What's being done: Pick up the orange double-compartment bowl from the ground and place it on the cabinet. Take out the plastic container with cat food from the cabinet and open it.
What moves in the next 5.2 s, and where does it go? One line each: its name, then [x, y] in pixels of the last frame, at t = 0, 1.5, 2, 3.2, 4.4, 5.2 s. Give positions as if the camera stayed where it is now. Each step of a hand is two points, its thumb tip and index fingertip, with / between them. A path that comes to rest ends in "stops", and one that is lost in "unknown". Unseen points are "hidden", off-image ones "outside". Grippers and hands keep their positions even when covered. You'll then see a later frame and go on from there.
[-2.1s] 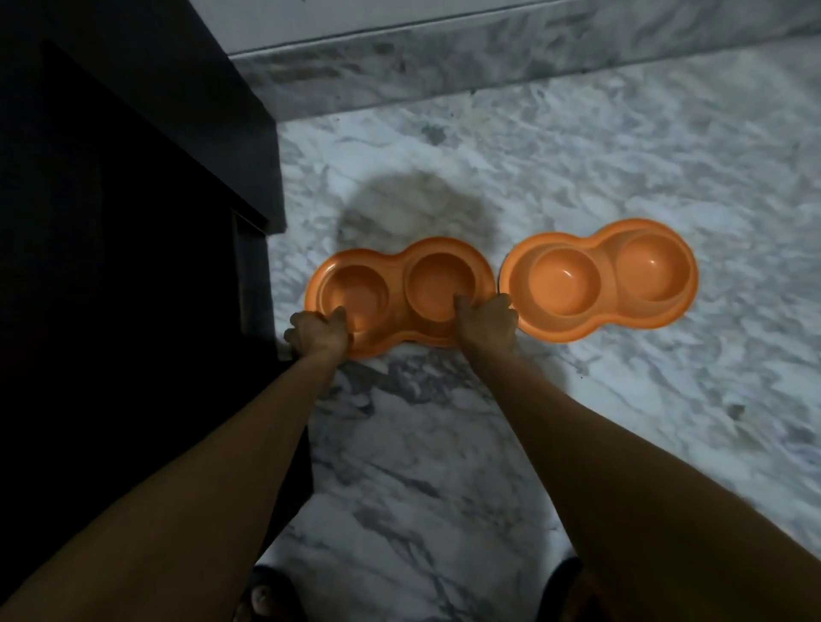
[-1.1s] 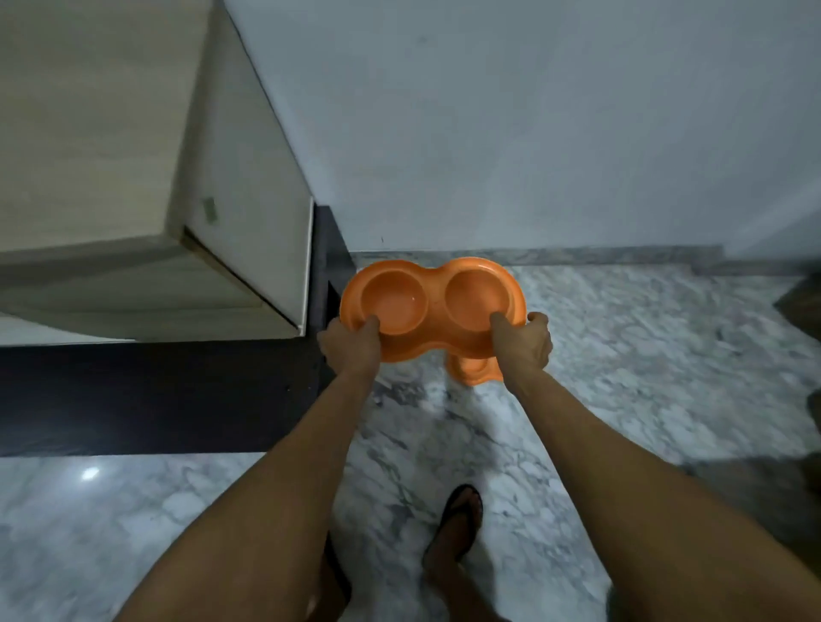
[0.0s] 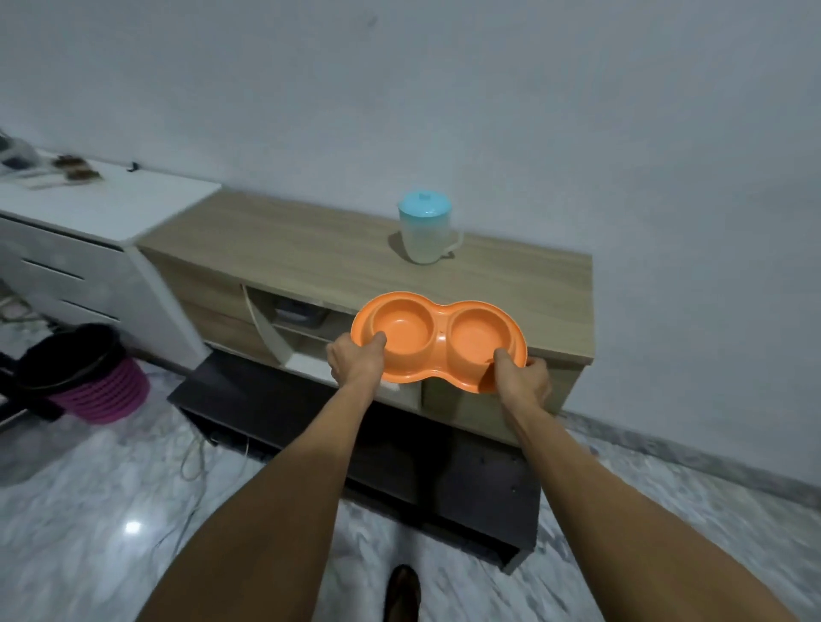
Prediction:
orange double pet bowl: [439, 340] [332, 252] stops
clear plastic cat food container: [299, 314] hidden hidden [271, 307] [206, 305] [206, 202]
blue-rimmed container lid with sticker: [299, 305] hidden hidden hidden [204, 291] [203, 188]
left hand: [381, 331]/[369, 342] [297, 234]/[289, 249] [262, 241]/[258, 250] [276, 308]/[281, 311] [211, 309]/[219, 312] [217, 214]/[223, 221]
right hand: [500, 350]/[516, 361] [361, 253]/[373, 270] [340, 267]/[355, 281] [314, 318]/[322, 319] [248, 319]/[267, 315] [243, 219]/[259, 220]

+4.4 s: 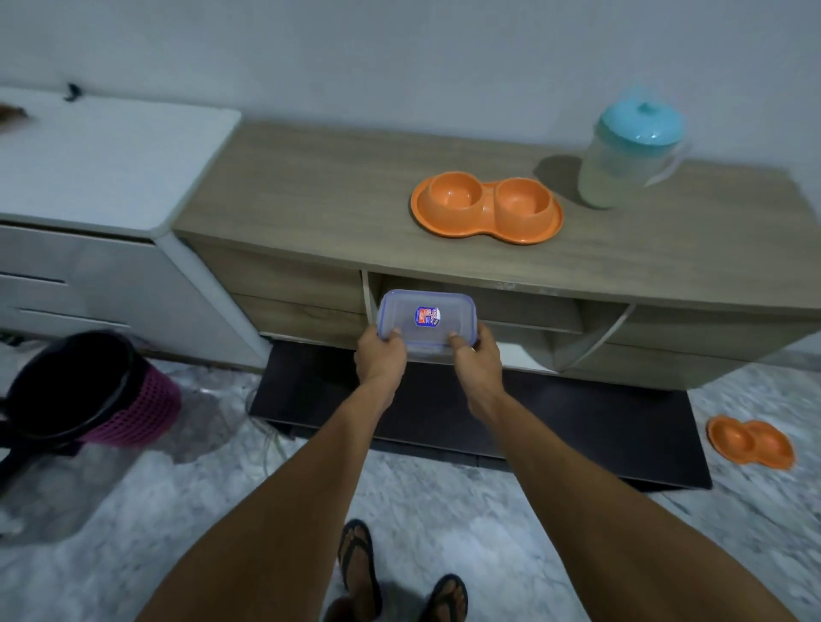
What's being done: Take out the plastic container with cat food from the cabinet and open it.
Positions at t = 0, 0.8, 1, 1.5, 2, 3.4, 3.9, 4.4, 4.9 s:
clear plastic cat food container: [427, 336] [345, 178] [348, 182] [358, 189] [360, 193] [355, 190] [347, 180] [348, 177] [349, 169]
blue-rimmed container lid with sticker: [427, 317] [351, 168] [355, 173] [364, 182] [366, 185] [361, 184] [357, 177] [357, 148] [380, 146]
left hand: [394, 328]/[393, 327] [314, 169]/[318, 179] [320, 173]/[323, 181] [314, 132]/[316, 162] [321, 137]/[322, 163] [352, 183]/[327, 203] [317, 158]/[324, 172] [309, 162]/[325, 176] [315, 171]/[327, 178]
right hand: [453, 335]/[463, 319] [360, 173]/[376, 170] [366, 175]/[381, 174] [403, 153]/[404, 176] [405, 155]/[404, 178] [347, 134]/[363, 158] [384, 164]/[392, 174] [384, 132]/[388, 131] [404, 139]/[403, 134]

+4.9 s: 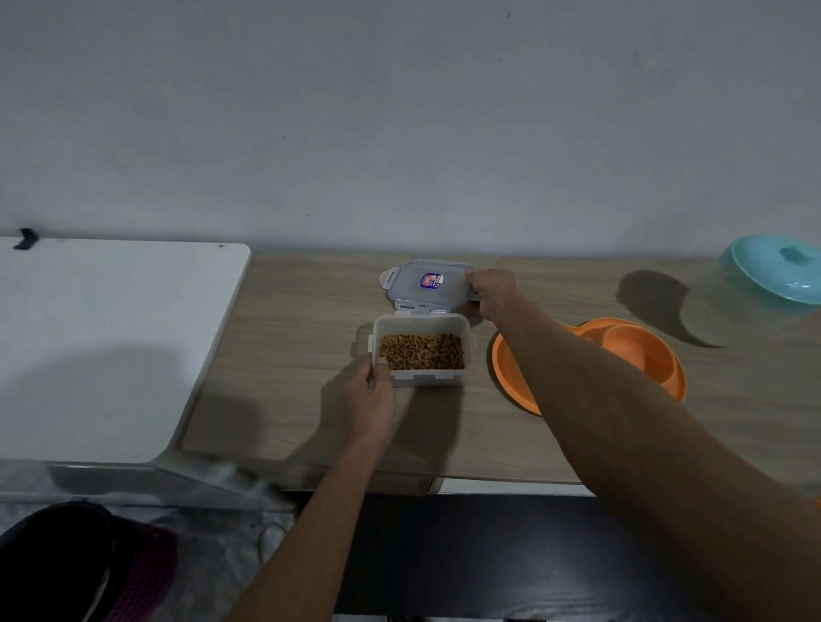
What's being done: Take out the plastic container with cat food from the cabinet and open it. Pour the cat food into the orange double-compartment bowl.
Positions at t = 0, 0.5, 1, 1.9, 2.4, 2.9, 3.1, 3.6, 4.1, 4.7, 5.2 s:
clear plastic cat food container: [421, 349] [420, 348] [423, 350] [647, 323] [631, 320] [630, 328] [628, 326] [623, 322] [616, 292] [548, 277] [549, 284]
left hand: [379, 360]/[391, 359] [377, 359]/[390, 359] [376, 359]/[384, 359] [544, 403]/[504, 355] [536, 403]/[503, 354] [536, 405]/[506, 357] [533, 403]/[505, 358] [536, 403]/[510, 360] [539, 407]/[508, 347] [537, 406]/[502, 347] [542, 407]/[508, 340]
right hand: [464, 277]/[467, 276] [463, 265]/[477, 264] [454, 338]/[463, 345] [675, 313]/[706, 326] [645, 314]/[687, 318] [637, 330]/[686, 328] [633, 330]/[683, 327] [633, 324]/[678, 320] [668, 281]/[682, 284] [590, 261]/[597, 268] [601, 267]/[594, 272]

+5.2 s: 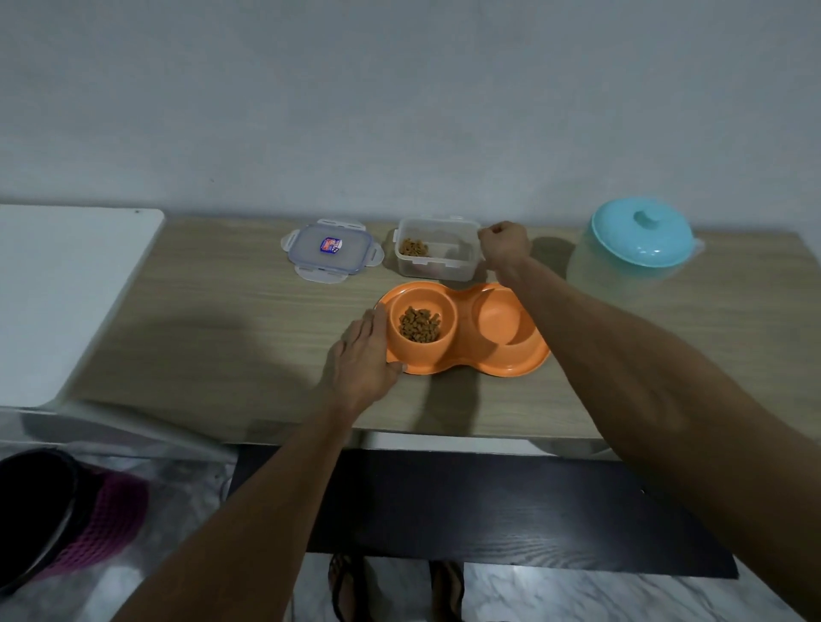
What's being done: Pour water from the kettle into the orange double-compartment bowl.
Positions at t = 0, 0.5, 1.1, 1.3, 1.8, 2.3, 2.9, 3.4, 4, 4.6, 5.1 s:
water pitcher with blue lid: [630, 250] [630, 250] [620, 254] [621, 255] [600, 268] stops
left hand: [407, 365]/[380, 301] [507, 353]/[472, 283] [522, 352]/[476, 289] stops
right hand: [482, 231]/[478, 237] [638, 158]/[620, 162] [697, 230]/[675, 244] [679, 231]/[671, 244] [659, 235]/[671, 248] [649, 220]/[660, 237] [641, 227]/[654, 244] [642, 226]/[655, 242] [644, 223]/[658, 241] stops

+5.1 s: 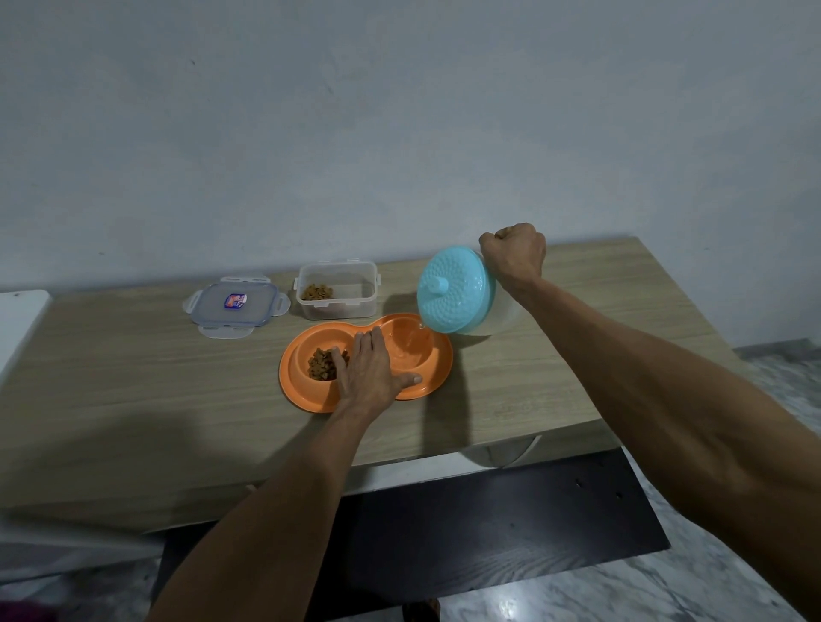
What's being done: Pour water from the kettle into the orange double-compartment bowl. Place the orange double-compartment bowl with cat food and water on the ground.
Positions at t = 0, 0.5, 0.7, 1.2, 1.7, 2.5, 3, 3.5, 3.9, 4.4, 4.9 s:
orange double pet bowl: [367, 360] [367, 360] [367, 360] [367, 360] [367, 360] [368, 365] [449, 389] [713, 460] outside outside [812, 394]
water pitcher with blue lid: [468, 291] [478, 284] [483, 276] [479, 280] [481, 284] [481, 284] [481, 284] [481, 284] [481, 284] hidden hidden
left hand: [420, 373]/[373, 323] [419, 373]/[373, 323] [419, 373]/[373, 323] [419, 372]/[376, 325] [397, 349]/[352, 323] [311, 364]/[291, 382] [395, 374]/[369, 383] [645, 430]/[595, 419] outside/[795, 458] outside [777, 386]/[746, 397]
right hand: [496, 245]/[505, 256] [519, 248]/[531, 254] [525, 255]/[537, 256] [516, 261]/[522, 266] [540, 306]/[532, 316] [428, 353]/[452, 363] [517, 392]/[536, 412] outside outside outside outside

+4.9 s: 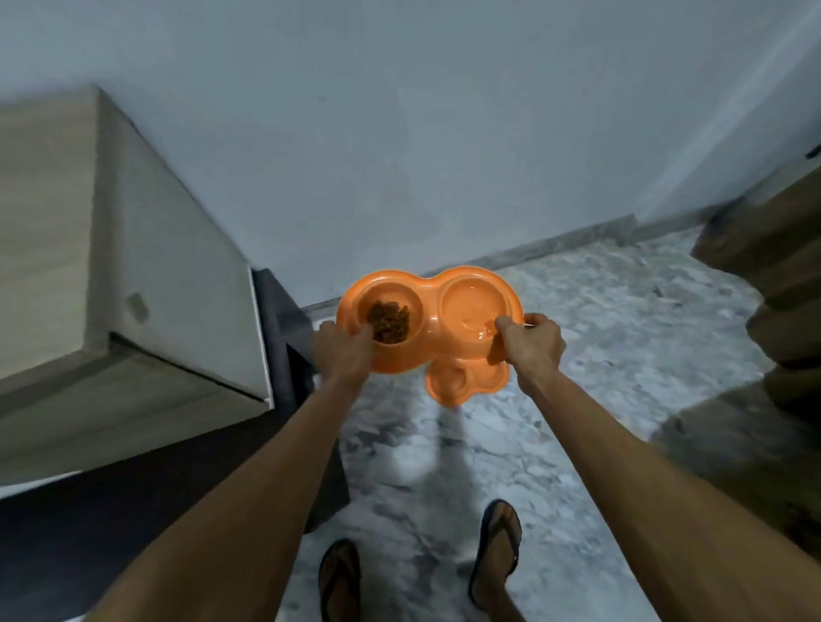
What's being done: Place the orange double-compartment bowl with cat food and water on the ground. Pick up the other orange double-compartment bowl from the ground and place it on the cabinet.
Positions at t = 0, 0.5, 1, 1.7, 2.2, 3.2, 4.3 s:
orange double pet bowl: [430, 318] [395, 346] [380, 359] [373, 368] stops
orange double pet bowl: [467, 378] [467, 378] [467, 378] [467, 378] [467, 373] [502, 278] outside
left hand: [367, 317]/[353, 335] [359, 350]/[347, 361] [350, 362]/[335, 370] [371, 370]/[356, 385] [447, 388]/[428, 392] [441, 303]/[422, 307] outside
right hand: [497, 315]/[519, 316] [429, 336]/[439, 341] [409, 351]/[419, 356] [439, 347]/[444, 354] [493, 371]/[505, 368] [575, 279]/[587, 268] outside

